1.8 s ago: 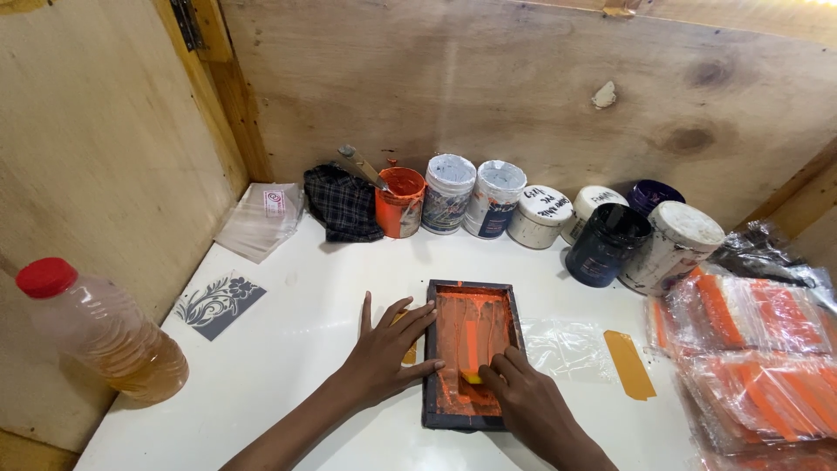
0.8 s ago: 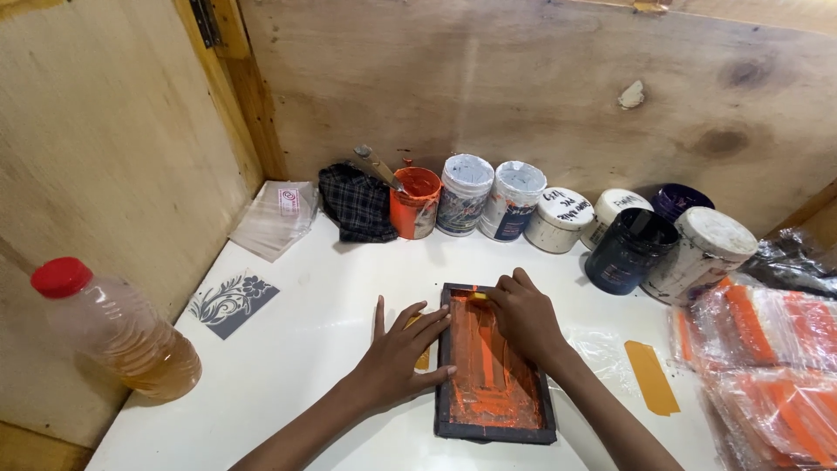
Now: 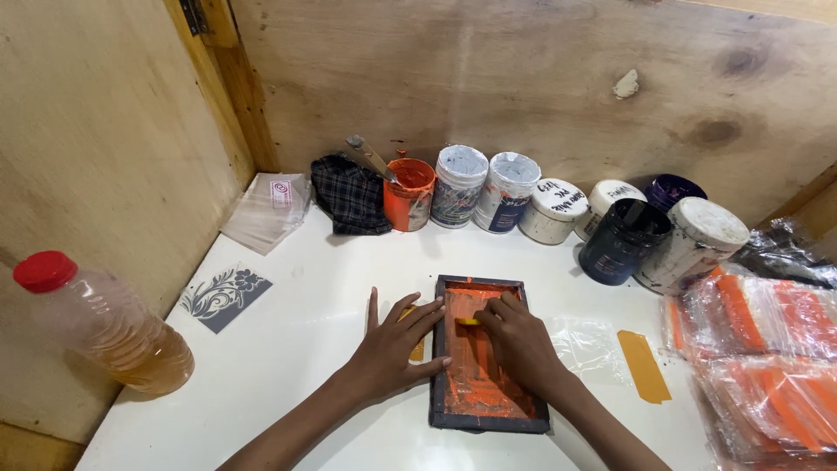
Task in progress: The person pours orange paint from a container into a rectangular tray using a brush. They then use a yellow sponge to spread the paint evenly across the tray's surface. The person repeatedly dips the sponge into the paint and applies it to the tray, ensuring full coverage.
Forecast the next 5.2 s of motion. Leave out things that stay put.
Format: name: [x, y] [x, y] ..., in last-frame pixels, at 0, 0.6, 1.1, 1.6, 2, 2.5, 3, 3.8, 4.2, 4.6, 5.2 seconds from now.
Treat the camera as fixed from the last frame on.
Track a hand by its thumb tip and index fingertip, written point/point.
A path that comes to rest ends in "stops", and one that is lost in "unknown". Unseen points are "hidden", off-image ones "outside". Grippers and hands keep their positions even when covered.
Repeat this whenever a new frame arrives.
small yellow squeegee: [469, 322] [479, 371] [496, 307] [483, 307] [479, 347] [490, 381] [517, 305] [521, 298] stops
left hand: [451, 361]/[446, 308] [450, 361]/[445, 308] [451, 362]/[444, 310] [451, 362]/[445, 308] [452, 362]/[445, 309] [452, 362]/[445, 309] [444, 344]/[438, 312] [454, 364]/[436, 326] [447, 363]/[442, 350] [444, 365]/[445, 337] [449, 359]/[448, 337]
right hand: [488, 329]/[477, 317] [497, 377]/[488, 361] [508, 313]/[505, 304] [500, 321]/[494, 306] [498, 359]/[490, 343] [505, 386]/[496, 378] [520, 303]/[521, 290] [531, 317]/[527, 289] [522, 320]/[527, 287] [515, 326]/[523, 290] [510, 334]/[521, 293]

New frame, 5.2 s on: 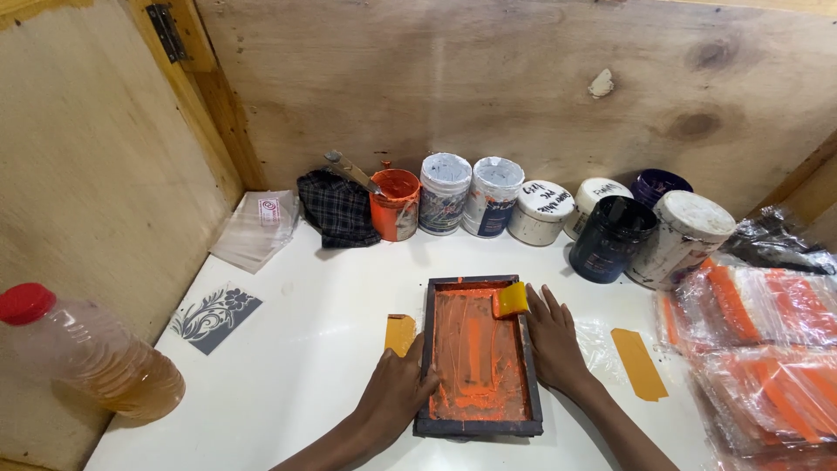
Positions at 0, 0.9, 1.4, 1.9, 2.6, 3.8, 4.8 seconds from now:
black rectangular screen-printing frame with orange paint: [477, 355] [475, 351] [450, 320] [404, 276] [405, 278] [461, 329] [489, 353]
clear plastic strip printed with orange stripes: [592, 347] [592, 347] [592, 347] [592, 347] [511, 347] [415, 331] [415, 331]
left hand: [440, 369]/[439, 347] [432, 364]/[434, 341] [407, 331]/[414, 308] [359, 296]/[357, 270] [359, 293]/[362, 277] [403, 361]/[407, 353] [472, 434]/[442, 341]
right hand: [505, 339]/[513, 297] [510, 344]/[516, 297] [520, 322]/[514, 296] [468, 364]/[461, 333] [445, 392]/[421, 365] [510, 334]/[506, 303] [534, 357]/[538, 344]

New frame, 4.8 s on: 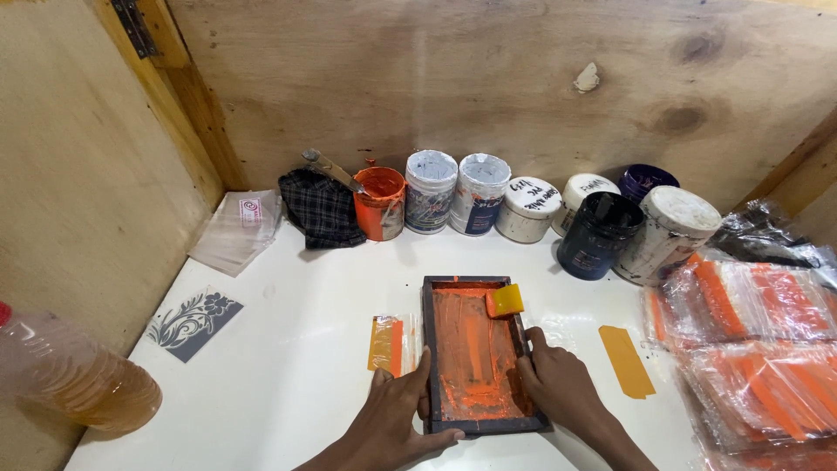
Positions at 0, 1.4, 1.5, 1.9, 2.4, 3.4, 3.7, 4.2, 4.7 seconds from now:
small yellow squeegee: [504, 301] [500, 317] [497, 314] [470, 385] [451, 470] [449, 373] [452, 344] [457, 331] [477, 322]
right hand: [522, 357]/[527, 344] [500, 295]/[514, 285] [502, 289]/[515, 284] [496, 321]/[492, 312] [485, 385]/[483, 376] [472, 343]/[469, 327] [467, 325]/[467, 308] [472, 310]/[471, 298] [485, 305]/[498, 295]

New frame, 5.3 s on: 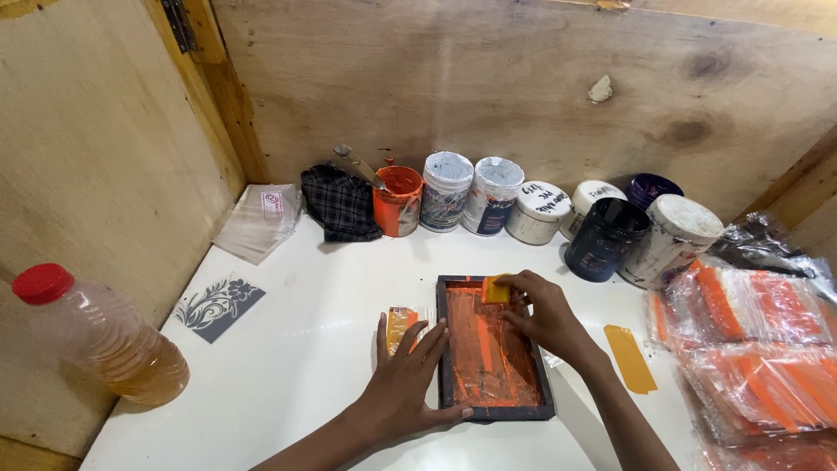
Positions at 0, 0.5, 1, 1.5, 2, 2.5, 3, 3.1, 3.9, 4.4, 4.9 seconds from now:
small yellow squeegee: [496, 290] [483, 292] [482, 294] [482, 326] [485, 371] [519, 327] [513, 308] [514, 307] stops
clear plastic strip printed with orange stripes: [415, 318] [415, 318] [415, 318] [415, 318] [415, 318] [415, 318] [415, 318] [415, 318] [435, 341] stops
left hand: [473, 413]/[447, 330] [473, 413]/[447, 331] [473, 413]/[447, 333] [474, 413]/[445, 332] [475, 412]/[446, 331] [436, 339]/[427, 302] [396, 314]/[396, 315] [399, 315]/[398, 315] [391, 325]/[390, 303] stops
right hand: [504, 315]/[496, 283] [496, 294]/[495, 289] [492, 300]/[485, 298] [503, 333]/[487, 328] [496, 385]/[492, 373] [531, 332]/[518, 321] [535, 317]/[517, 297] [541, 319]/[519, 294] [523, 333]/[520, 299] stops

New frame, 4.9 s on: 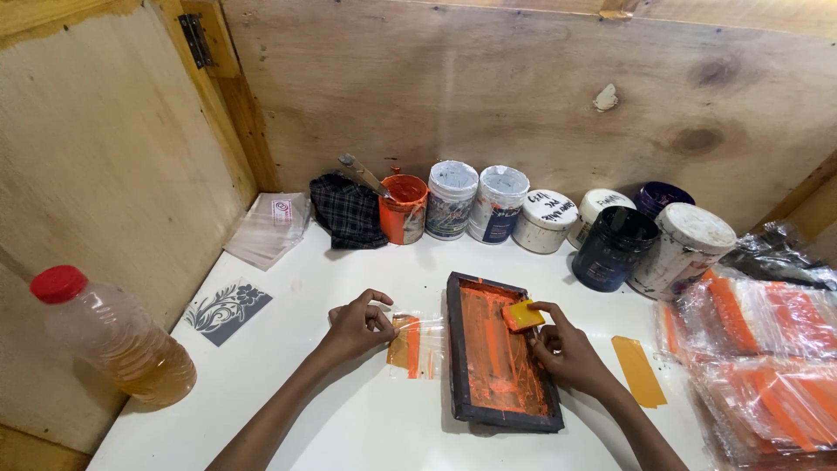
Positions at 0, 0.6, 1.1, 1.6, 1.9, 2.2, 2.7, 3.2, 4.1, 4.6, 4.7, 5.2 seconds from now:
black rectangular screen-printing frame with orange paint: [501, 352] [549, 324] [528, 339] [513, 353] [509, 354] stops
small yellow squeegee: [523, 315] [565, 290] [549, 300] [536, 312] [532, 314] [532, 316] [530, 317] [530, 316] [518, 316] [500, 324] stops
clear plastic strip printed with orange stripes: [426, 347] [458, 348] [444, 345] [442, 344] [441, 342] [442, 343] [436, 328] stops
left hand: [392, 331]/[390, 312] [385, 328]/[389, 313] [383, 326]/[386, 324] [383, 321]/[382, 329] [382, 322]/[381, 329] [382, 322]/[381, 329] [385, 307]/[370, 312] [467, 405]/[464, 357] [468, 431]/[465, 366] stops
right hand: [531, 341]/[528, 310] [581, 319]/[578, 283] [565, 328]/[561, 293] [548, 339]/[544, 304] [542, 341]/[539, 308] [542, 343]/[538, 310] [538, 340]/[535, 317] [541, 321]/[545, 309] [537, 325]/[525, 298] [517, 333]/[513, 313] [517, 330]/[515, 310] [511, 328]/[510, 313]

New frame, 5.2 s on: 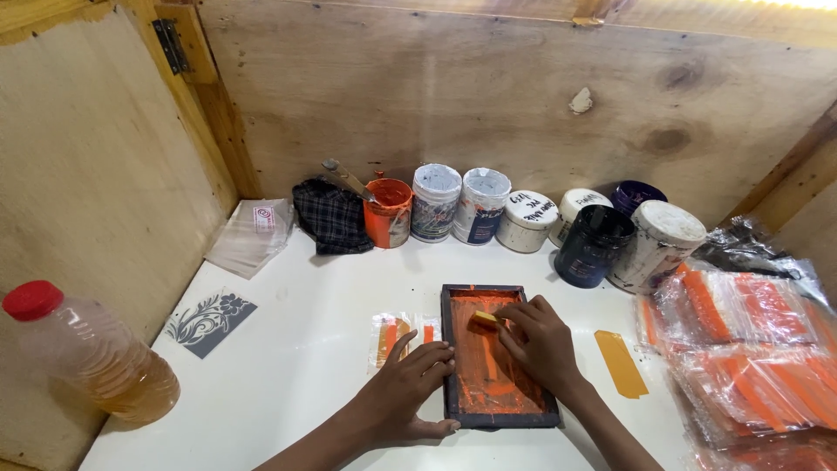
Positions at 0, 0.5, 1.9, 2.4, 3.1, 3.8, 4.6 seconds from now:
small yellow squeegee: [485, 321] [481, 327] [489, 314] [494, 296] [491, 309] [487, 323] [490, 382]
right hand: [499, 327]/[497, 312] [494, 339]/[489, 325] [498, 311]/[495, 314] [504, 300]/[497, 293] [496, 302]/[485, 297] [504, 331]/[488, 326] [511, 395]/[494, 380]

